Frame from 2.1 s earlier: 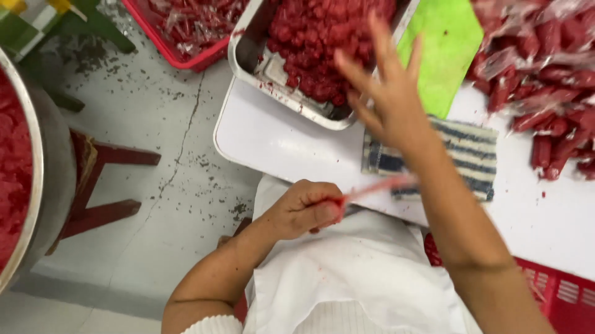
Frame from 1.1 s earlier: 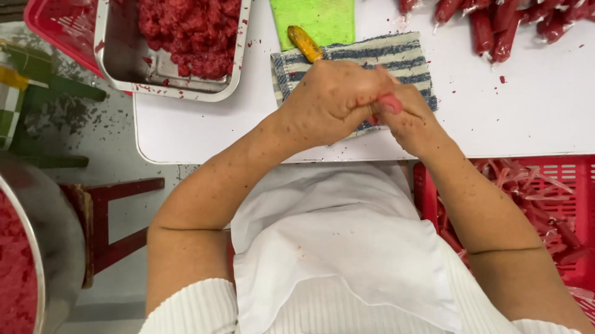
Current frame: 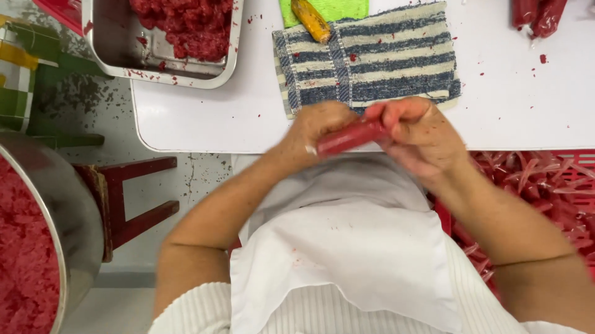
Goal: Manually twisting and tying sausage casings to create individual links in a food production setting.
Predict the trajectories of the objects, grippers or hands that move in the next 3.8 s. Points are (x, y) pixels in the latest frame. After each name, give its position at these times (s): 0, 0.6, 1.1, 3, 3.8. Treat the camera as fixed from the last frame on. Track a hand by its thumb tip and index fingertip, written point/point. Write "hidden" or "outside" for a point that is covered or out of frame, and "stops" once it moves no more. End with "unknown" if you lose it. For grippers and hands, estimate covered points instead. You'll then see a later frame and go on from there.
red sausage in clear casing: (351, 137) (374, 101) (370, 99) (418, 74) (416, 59)
small yellow tool: (311, 19) (311, 19) (311, 19) hidden (340, 35)
left hand: (355, 129)/(361, 126) (364, 105)/(360, 114) (379, 132)/(365, 101) unknown
right hand: (386, 131)/(384, 127) (390, 92)/(377, 109) (378, 104)/(364, 109) (444, 35)/(433, 43) (444, 38)/(428, 38)

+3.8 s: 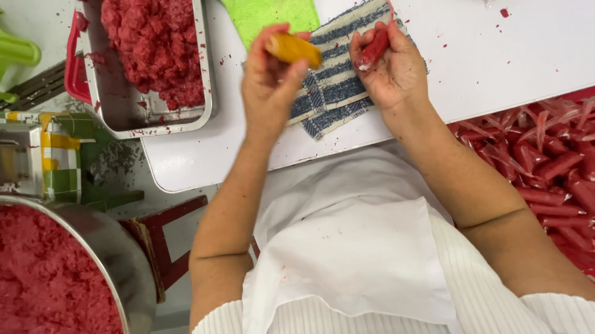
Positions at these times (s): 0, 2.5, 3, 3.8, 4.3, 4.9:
red sausage in clear casing: hidden outside (330, 104) (263, 143) (251, 152) (196, 199)
small yellow tool: (295, 50) (262, 40) stops
left hand: (304, 59)/(290, 30) (286, 144)/(285, 130) (345, 113)/(341, 80) (274, 146)/(257, 161) (274, 162)/(268, 149) (176, 209)/(197, 208)
right hand: (393, 23)/(379, 28) outside (362, 66)/(367, 21) (281, 135)/(285, 137) (249, 135)/(244, 129) (289, 178)/(188, 130)

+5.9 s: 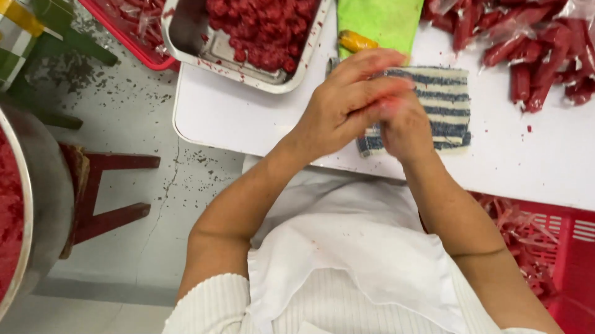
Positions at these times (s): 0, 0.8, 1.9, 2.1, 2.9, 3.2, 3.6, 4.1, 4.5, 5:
red sausage in clear casing: (389, 106) (367, 149) (393, 96) (403, 99) (414, 120) (424, 121) (414, 155) hidden hidden hidden
red sausage in clear casing: (541, 88) (541, 88) (541, 88) (541, 88) (541, 88) (541, 88) (541, 88) (541, 88) (539, 127) (550, 138)
left hand: (393, 104)/(410, 80) (358, 148)/(366, 168) (411, 122)/(402, 136) (408, 122)/(400, 139) (427, 139)/(408, 121) (410, 128)/(400, 90) (423, 154)/(425, 154) (453, 161)/(460, 158) (442, 166)/(445, 165) (434, 167)/(436, 165)
right hand: (371, 110)/(364, 109) (365, 147)/(362, 145) (413, 103)/(415, 102) (415, 121)/(413, 131) (417, 130)/(410, 117) (413, 115)/(443, 97) (399, 157)/(399, 141) (539, 145)/(540, 157) (525, 146)/(533, 127) (569, 112)/(569, 114)

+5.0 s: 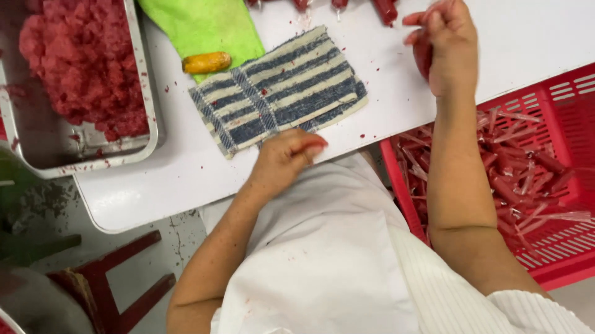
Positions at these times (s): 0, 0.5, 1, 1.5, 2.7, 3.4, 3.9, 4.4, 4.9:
red sausage in clear casing: (423, 54) (280, 149) (265, 153) (239, 152) (243, 169) (229, 165) (243, 206) (210, 162) (264, 143)
left hand: (321, 149)/(325, 144) (276, 96)/(284, 100) (259, 116)/(260, 134) (193, 139)/(222, 146) (246, 198)/(239, 191) (214, 206)/(236, 200) (242, 228)/(246, 226) (259, 153)/(267, 163) (270, 146)/(271, 158)
right hand: (431, 15)/(430, 18) (297, 127)/(292, 130) (298, 130)/(300, 134) (278, 133)/(272, 144) (269, 188)/(264, 184) (235, 186)/(233, 186) (267, 218)/(267, 225) (253, 141)/(256, 139) (271, 135)/(274, 146)

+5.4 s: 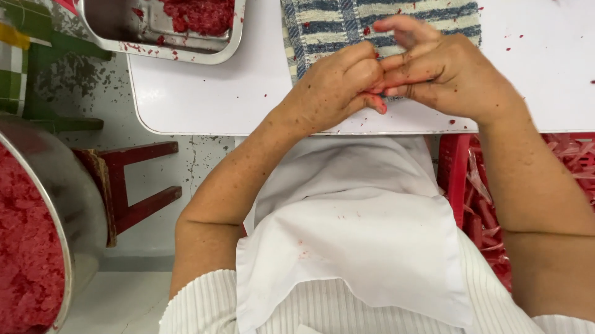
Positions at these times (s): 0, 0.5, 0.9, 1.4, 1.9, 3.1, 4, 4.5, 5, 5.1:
red sausage in clear casing: (386, 82) (398, 81) (375, 114) hidden hidden hidden hidden hidden hidden hidden
red sausage in clear casing: hidden hidden hidden hidden hidden (337, 107) (242, 158) (254, 104) (330, 52) (339, 75)
left hand: (391, 109)/(370, 85) (373, 84)/(384, 73) (379, 109)/(386, 103) (411, 114)/(436, 104) (365, 66)/(376, 53) (360, 110)/(330, 121) (258, 176)/(223, 182) (290, 111)/(276, 113) (309, 3)/(335, 19) (325, 2)/(346, 13)
right hand: (388, 90)/(376, 85) (372, 85)/(399, 59) (372, 123)/(356, 113) (575, 86)/(548, 50) unknown

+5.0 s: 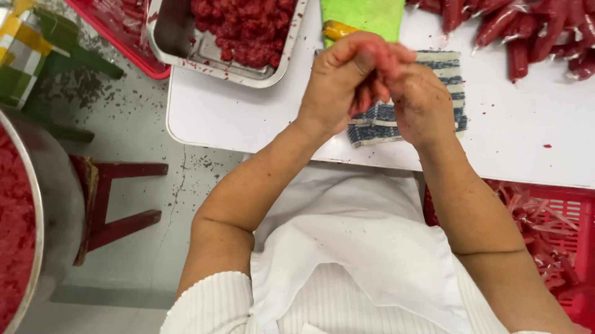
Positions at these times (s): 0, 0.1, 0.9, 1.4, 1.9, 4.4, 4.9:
red sausage in clear casing: (370, 88) (377, 105) (391, 118) (384, 142) (398, 112) hidden hidden
left hand: (375, 47)/(388, 62) (387, 48)/(395, 60) (358, 150)/(364, 167) (381, 142)/(395, 135) (393, 103)/(390, 121) (376, 111)/(384, 100) (430, 112)/(436, 83)
right hand: (393, 79)/(389, 95) (381, 103)/(380, 120) (354, 152)/(357, 145) (423, 138)/(422, 136) (419, 110)/(400, 116) (531, 28)/(548, 10) (540, 57)/(507, 81)

